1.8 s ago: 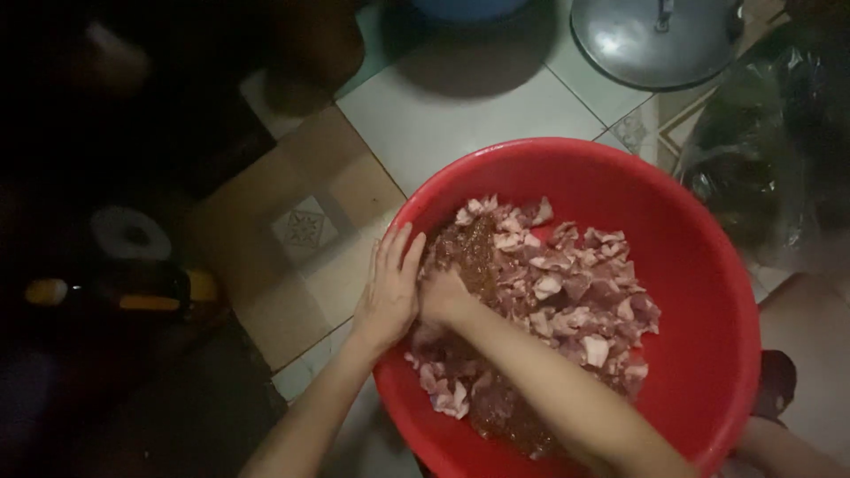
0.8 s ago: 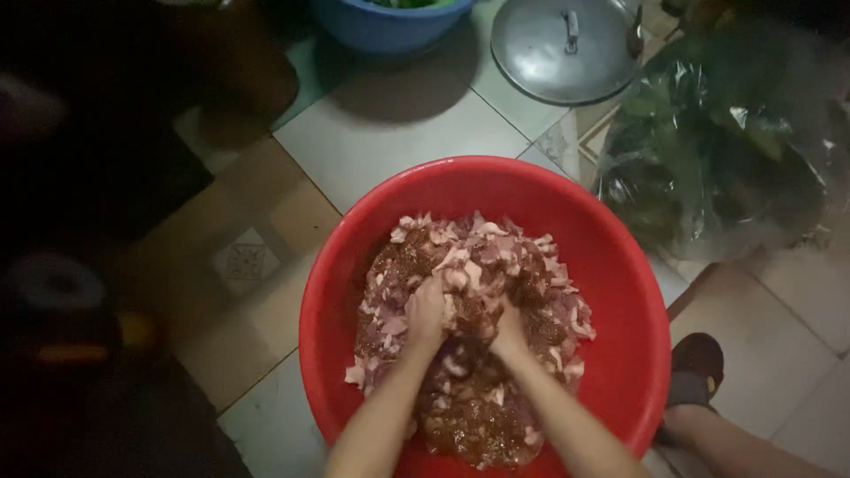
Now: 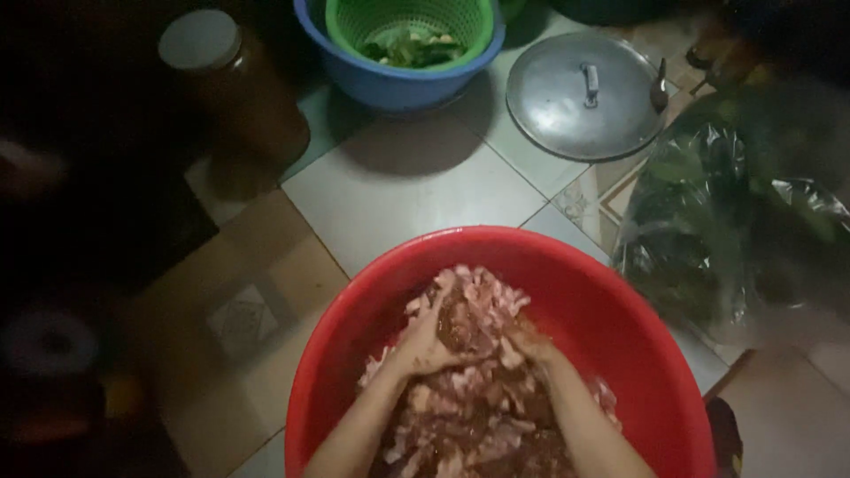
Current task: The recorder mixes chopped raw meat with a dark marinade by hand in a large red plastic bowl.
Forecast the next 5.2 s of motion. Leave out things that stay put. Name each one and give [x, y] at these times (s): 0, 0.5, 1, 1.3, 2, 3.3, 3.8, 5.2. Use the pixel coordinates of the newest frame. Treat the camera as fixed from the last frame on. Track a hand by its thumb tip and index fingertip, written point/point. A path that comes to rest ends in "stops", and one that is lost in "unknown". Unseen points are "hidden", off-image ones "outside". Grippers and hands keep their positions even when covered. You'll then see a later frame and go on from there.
chopped raw meat with marinade: [478, 378] [482, 376] [477, 400] [474, 398] [478, 392] [492, 398] [489, 411] [481, 401]
left hand: [479, 365]/[445, 278] [494, 412]/[479, 398] [439, 319]/[440, 313] [435, 452]/[454, 413] [449, 406]/[441, 356] [364, 370]/[344, 371] [360, 384]/[350, 373] [479, 401]/[472, 371]
right hand: [491, 322]/[505, 303] [524, 400]/[514, 389] [511, 322]/[507, 334] outside/[487, 425] [513, 389]/[505, 349] [465, 332]/[497, 305] [519, 456]/[523, 465] [506, 378]/[509, 370]

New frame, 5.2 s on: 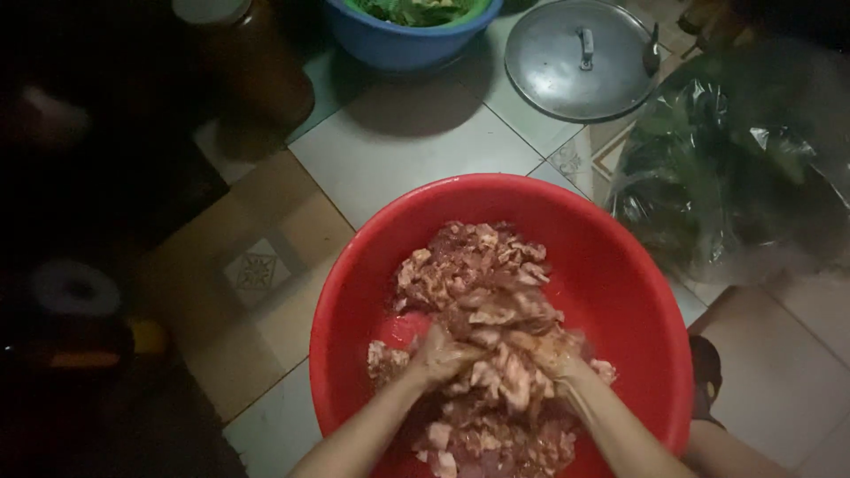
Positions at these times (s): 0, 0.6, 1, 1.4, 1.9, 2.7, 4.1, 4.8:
chopped raw meat with marinade: [489, 348] [490, 344] [485, 340] [482, 330] [488, 351] [485, 338] [499, 363] [489, 362]
left hand: [487, 343]/[480, 320] [455, 293]/[420, 271] [470, 298]/[473, 284] [456, 380]/[480, 359] [456, 308]/[455, 312] [468, 307]/[456, 283] [452, 332]/[460, 322] [488, 411]/[490, 402]
right hand: [512, 327]/[515, 324] [528, 267]/[535, 261] [503, 296]/[501, 293] [506, 358]/[505, 341] [516, 298]/[521, 287] [503, 290]/[513, 283] [529, 309]/[549, 260] [515, 421]/[509, 419]

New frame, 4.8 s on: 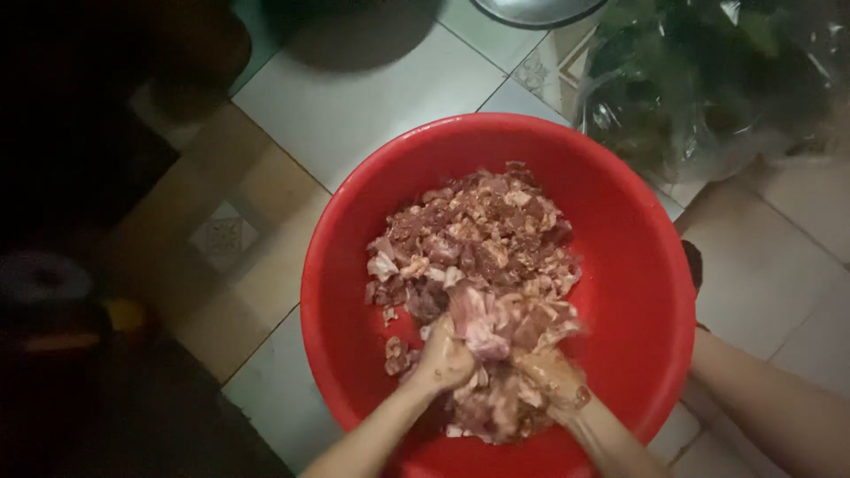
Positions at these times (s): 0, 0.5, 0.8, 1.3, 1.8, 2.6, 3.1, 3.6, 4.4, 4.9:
chopped raw meat with marinade: [478, 299] [478, 298] [484, 301] [485, 288] [483, 286] [479, 276] [487, 306] [482, 285] [478, 298] [481, 270]
left hand: [482, 345]/[483, 336] [434, 298]/[396, 256] [492, 379]/[451, 337] [488, 299]/[477, 291] [498, 372]/[438, 325] [443, 287]/[380, 270] [518, 400]/[464, 350] [471, 319]/[455, 301] [506, 381]/[490, 351] [448, 277]/[435, 305]
right hand: [510, 350]/[504, 348] [522, 251]/[522, 199] [486, 340]/[502, 338] [492, 281]/[502, 261] [525, 300]/[525, 316] [529, 230]/[534, 176] [500, 365]/[515, 358] [498, 308]/[503, 287] [508, 369]/[501, 353] [486, 254]/[499, 237]

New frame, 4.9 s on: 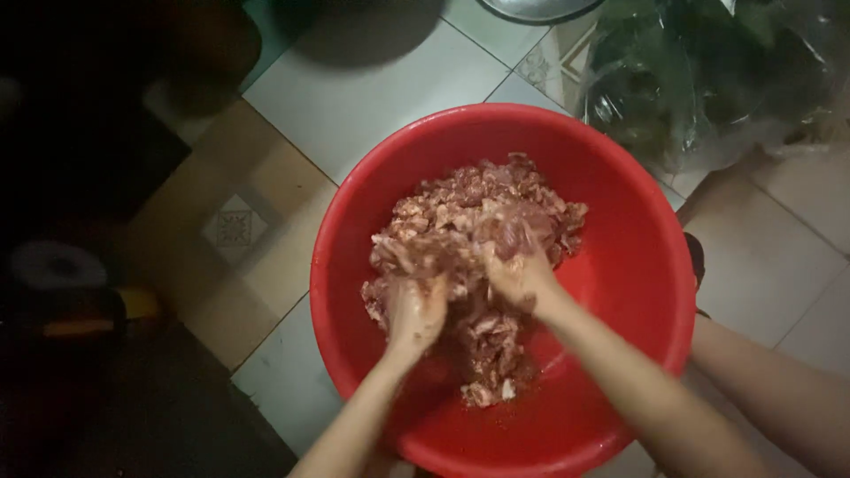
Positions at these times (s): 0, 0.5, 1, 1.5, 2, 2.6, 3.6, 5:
chopped raw meat with marinade: [474, 270] [473, 286] [474, 293] [467, 278] [473, 289] [481, 282] [481, 299] [480, 302]
left hand: [442, 276]/[429, 304] [489, 361]/[493, 363] [451, 329]/[459, 331] [422, 331]/[390, 326] [485, 380]/[486, 359] [415, 297]/[396, 281] [497, 326]/[436, 294] [472, 324]/[479, 306]
right hand: [479, 253]/[492, 238] [507, 345]/[511, 348] [512, 316]/[501, 315] [578, 262]/[537, 254] [478, 370]/[481, 356] [449, 310]/[449, 265] [502, 293]/[499, 277] [488, 304]/[487, 301]

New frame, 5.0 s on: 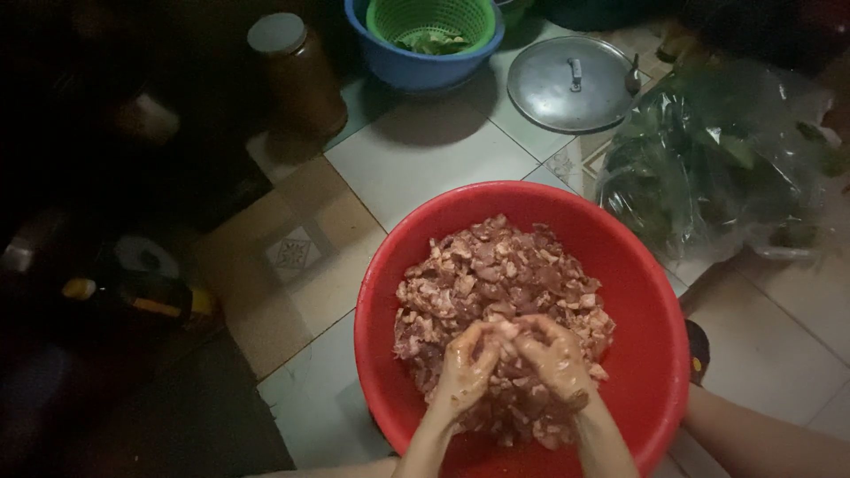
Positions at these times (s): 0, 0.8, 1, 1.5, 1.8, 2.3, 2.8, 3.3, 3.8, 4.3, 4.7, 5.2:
chopped raw meat with marinade: [502, 325] [502, 324] [501, 316] [499, 312] [495, 313] [497, 327] [500, 335] [503, 333] [501, 332] [499, 308] [496, 333] [497, 336]
left hand: [493, 341]/[501, 327] [487, 345]/[468, 337] [454, 306]/[401, 290] [480, 285]/[468, 277] [468, 310]/[472, 298] [466, 375]/[482, 370] [471, 346]/[475, 340] [473, 333]/[476, 328] [450, 352]/[437, 287] [475, 267]/[475, 252] [472, 357]/[481, 323] [476, 304]/[475, 305]
right hand: [508, 330]/[507, 330] [501, 352]/[496, 352] [542, 286]/[550, 280] [529, 257]/[529, 261] [501, 280]/[495, 269] [527, 376]/[507, 356] [545, 378]/[531, 359] [522, 321]/[519, 319] [545, 283]/[559, 264] [500, 274]/[489, 258] [530, 362]/[515, 355] [531, 334]/[512, 314]

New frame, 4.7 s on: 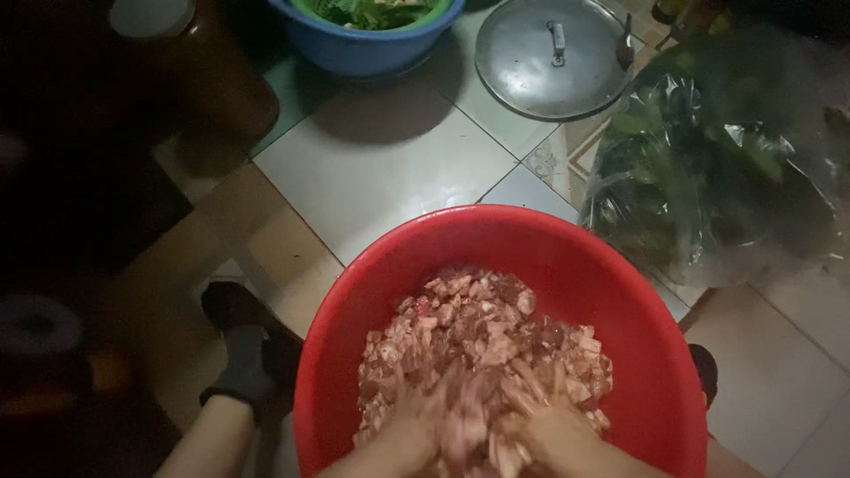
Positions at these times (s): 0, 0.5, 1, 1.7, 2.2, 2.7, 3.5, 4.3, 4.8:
left hand: [454, 407]/[462, 366] [455, 343]/[454, 340] [475, 428]/[457, 362] [377, 373]/[376, 356] [389, 367]/[385, 354] [417, 369]/[393, 349] [437, 359]/[412, 336] [468, 378]/[382, 372] [475, 370]/[469, 354]
right hand: [521, 407]/[504, 398] [521, 373]/[499, 345] [516, 351]/[510, 332] [419, 383]/[438, 387] [467, 329]/[478, 336] [512, 364]/[496, 353] [410, 354]/[407, 322] [468, 295]/[477, 281] [504, 355]/[496, 358]

